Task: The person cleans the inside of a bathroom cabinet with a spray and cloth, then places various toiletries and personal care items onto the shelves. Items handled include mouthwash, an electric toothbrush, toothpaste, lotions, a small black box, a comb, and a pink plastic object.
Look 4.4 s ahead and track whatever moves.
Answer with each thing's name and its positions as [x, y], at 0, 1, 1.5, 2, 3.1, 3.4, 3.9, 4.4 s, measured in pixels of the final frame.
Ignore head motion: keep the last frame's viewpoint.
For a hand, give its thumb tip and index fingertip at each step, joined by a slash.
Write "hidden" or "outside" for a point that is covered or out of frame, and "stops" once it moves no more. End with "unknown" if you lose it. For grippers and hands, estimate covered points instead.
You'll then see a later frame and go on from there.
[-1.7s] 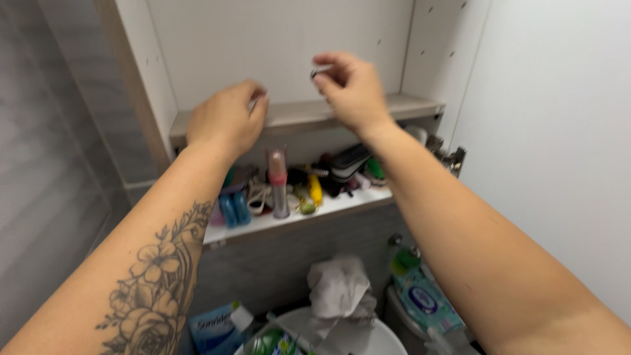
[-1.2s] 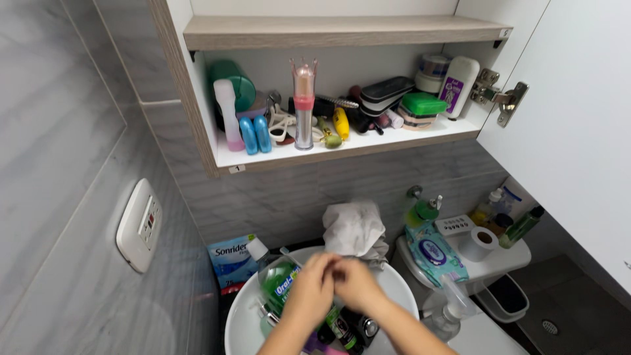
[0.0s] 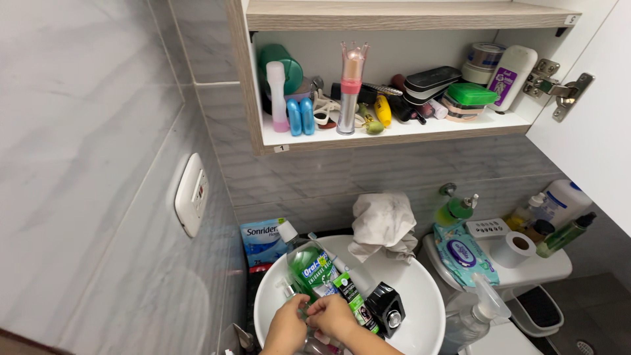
clear spray bottle: [469, 321] [475, 330] [525, 280] hidden outside [593, 37] [547, 72] outside
left hand: [299, 320]/[306, 298] [373, 240]/[381, 213] [426, 120]/[436, 66] [590, 44]/outside outside outside outside outside
right hand: [310, 323]/[311, 316] [469, 315]/[485, 285] [506, 246]/[517, 234] outside outside outside outside outside

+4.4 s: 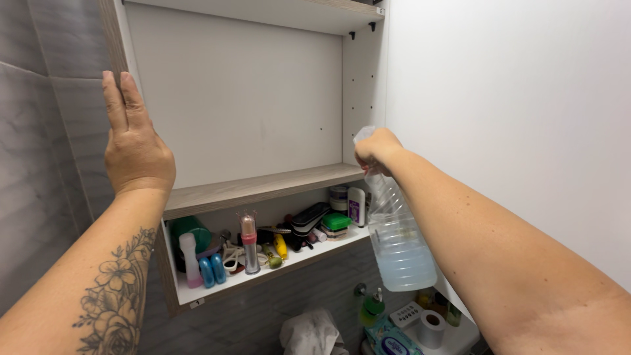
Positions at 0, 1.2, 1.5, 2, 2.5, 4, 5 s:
clear spray bottle: [393, 225] outside outside outside outside outside hidden
light grey cloth: [312, 335] [312, 335] [312, 335] [312, 335] [312, 335] [306, 332] [258, 122]
left hand: [144, 132]/[124, 72] [153, 189]/[153, 164] [155, 189]/[156, 171] [155, 185]/[156, 175] [147, 179]/[147, 178] [162, 191]/[171, 156] [160, 197]/[165, 160]
right hand: [363, 161]/[363, 160] [407, 319]/[406, 300] [409, 349]/[409, 331] outside/[404, 342] [403, 350]/[417, 330] [303, 340]/[308, 300] [270, 106]/[276, 79]

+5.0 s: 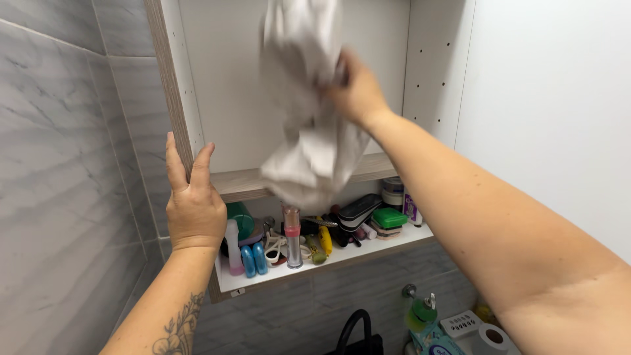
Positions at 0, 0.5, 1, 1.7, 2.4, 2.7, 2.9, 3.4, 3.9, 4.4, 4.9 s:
light grey cloth: [308, 108] [306, 174] [231, 179] [233, 180] [278, 187] [350, 174] [367, 167] [384, 88] [236, 44] [266, 74] [385, 108]
pink and silver tube with clear cap: [293, 236] [293, 236] [267, 251] hidden hidden hidden hidden hidden hidden hidden hidden
left hand: [204, 183]/[210, 146] [190, 91]/[150, 45] [192, 93]/[152, 46] [191, 92]/[161, 67] [193, 95]/[165, 70] [191, 97]/[155, 53] [191, 99]/[155, 54] [194, 104]/[157, 58] [199, 108]/[162, 63] [194, 106]/[160, 66] [196, 108]/[163, 68]
right hand: [322, 89]/[331, 59] [299, 162]/[313, 153] [214, 169]/[246, 157] [207, 168]/[240, 154] [275, 171]/[280, 153] [349, 161]/[358, 147] [369, 157]/[382, 137] [369, 75]/[392, 73] [196, 52]/[205, 37] [280, 97]/[257, 90] [363, 100]/[387, 87]

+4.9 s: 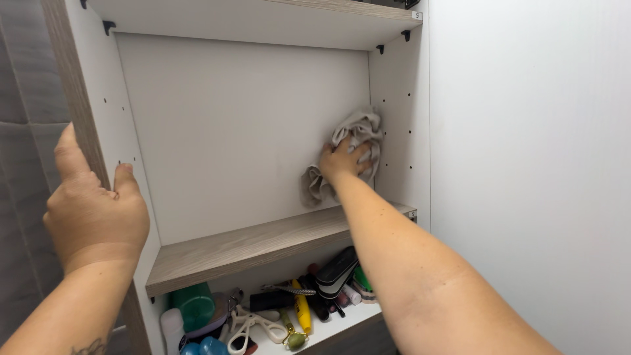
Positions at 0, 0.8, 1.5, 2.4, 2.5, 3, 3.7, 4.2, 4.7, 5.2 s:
light grey cloth: [350, 150] [183, 218] [324, 207] [182, 254] [225, 240] [333, 202] [285, 171] [266, 69] [172, 92] [217, 186]
left hand: [120, 174]/[71, 128] [115, 176]/[62, 127] [114, 176]/[64, 127] [112, 173]/[60, 132] [111, 174]/[59, 130] [111, 182]/[63, 130] [112, 178]/[54, 123] [119, 179]/[60, 136] [116, 182]/[58, 138] [106, 184]/[47, 139]
right hand: [326, 144]/[349, 129] [138, 251]/[160, 243] [326, 209]/[325, 191] [188, 266]/[191, 234] [231, 251]/[235, 222] [336, 210]/[344, 188] [264, 171]/[271, 149] [234, 50]/[281, 42] [148, 129]/[137, 84] [229, 206]/[197, 191]

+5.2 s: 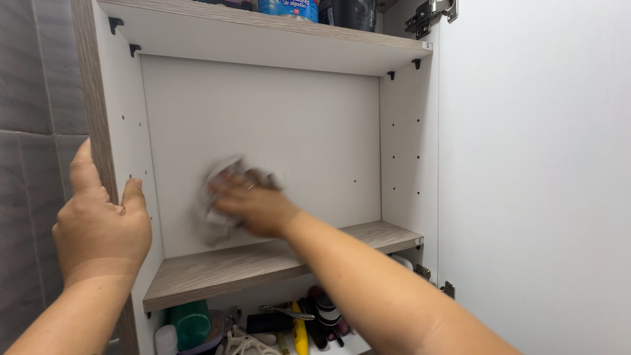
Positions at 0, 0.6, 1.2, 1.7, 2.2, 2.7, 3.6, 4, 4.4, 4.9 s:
light grey cloth: [229, 197] [147, 177] [220, 264] [356, 232] [355, 241] outside outside outside outside outside
left hand: [133, 188]/[88, 146] [111, 166]/[96, 140] [122, 174]/[83, 144] [123, 178]/[85, 144] [131, 249]/[86, 229] outside outside outside outside outside
right hand: [238, 217]/[210, 201] [136, 149]/[138, 137] [239, 262]/[217, 240] [368, 234]/[358, 212] [377, 243]/[364, 220] outside outside outside outside outside

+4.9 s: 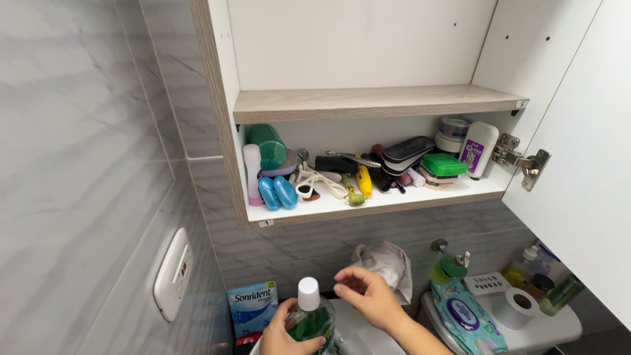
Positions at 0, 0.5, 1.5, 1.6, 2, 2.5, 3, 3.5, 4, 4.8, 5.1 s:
green mouthwash bottle: [311, 325] [325, 257] outside outside outside outside outside [266, 14] [269, 72] stops
left hand: [319, 338]/[298, 298] [342, 268]/[292, 205] outside outside [296, 11]/outside [311, 39]/outside [321, 43]/[248, 6] [317, 51]/[258, 5] [345, 249]/[326, 194] [314, 332]/[309, 315] [312, 338]/[304, 317]
right hand: [337, 292]/[337, 281] [328, 301]/[326, 255] [282, 35]/[301, 2] [282, 37]/[299, 9] [278, 33]/[283, 14] [270, 26]/[286, 10] [272, 46]/[301, 5] [275, 45]/outside [323, 211]/[330, 198] outside/[346, 333] [348, 354]/[354, 334]

